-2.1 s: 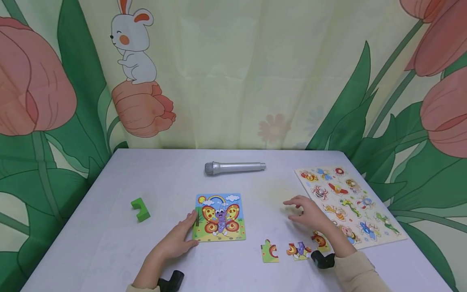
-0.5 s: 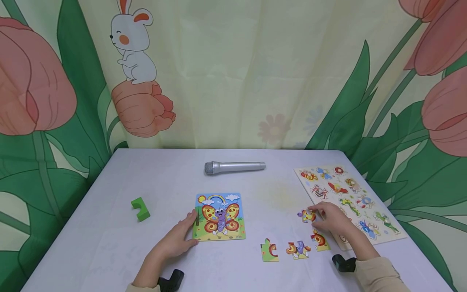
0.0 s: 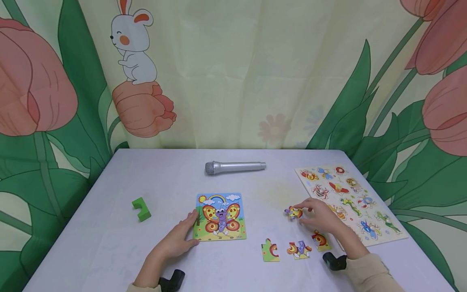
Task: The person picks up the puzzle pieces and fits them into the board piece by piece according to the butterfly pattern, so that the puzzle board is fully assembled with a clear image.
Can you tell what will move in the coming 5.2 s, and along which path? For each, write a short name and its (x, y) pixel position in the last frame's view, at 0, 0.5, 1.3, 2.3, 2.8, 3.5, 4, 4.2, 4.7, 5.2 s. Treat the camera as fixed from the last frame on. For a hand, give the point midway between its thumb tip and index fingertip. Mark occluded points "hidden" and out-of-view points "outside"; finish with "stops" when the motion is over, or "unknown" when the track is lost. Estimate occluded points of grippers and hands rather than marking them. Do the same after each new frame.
butterfly upper wing puzzle piece: (294, 213) (273, 211) (237, 211) stops
right hand: (299, 215) (278, 215) (242, 217) (235, 220) (235, 219) (248, 224) (264, 243) (269, 251) (272, 254) (269, 251)

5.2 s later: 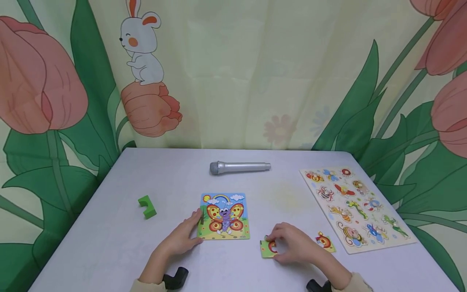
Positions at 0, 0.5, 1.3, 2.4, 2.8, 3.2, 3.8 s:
green corner puzzle piece: (269, 247) (258, 238) (229, 226) (210, 227) stops
right hand: (272, 252) (261, 242) (232, 230) (211, 230) stops

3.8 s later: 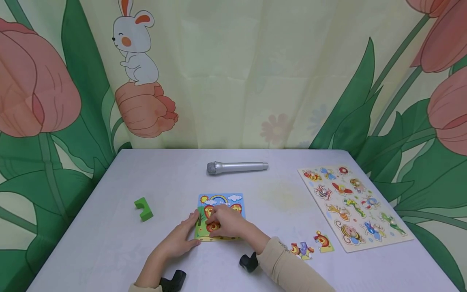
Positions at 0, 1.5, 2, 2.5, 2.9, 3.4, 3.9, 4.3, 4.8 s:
purple butterfly body puzzle piece: (302, 251) (302, 251) (302, 251) (302, 251) (294, 247) (277, 239) (252, 231) (231, 229) (222, 228)
right hand: (209, 232) (269, 232) (292, 247) (303, 254) (296, 251) (279, 243) (255, 236) (234, 233) (223, 234)

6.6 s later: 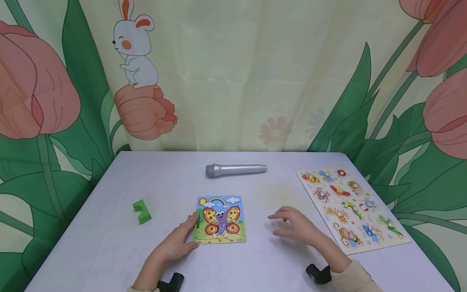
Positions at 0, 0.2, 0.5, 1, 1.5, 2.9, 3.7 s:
red lower wing puzzle piece: (321, 245) (321, 245) (321, 245) (322, 245) (324, 247) (254, 230) hidden
right hand: (273, 228) (284, 230) (298, 235) (314, 246) (320, 250) (254, 234) unknown

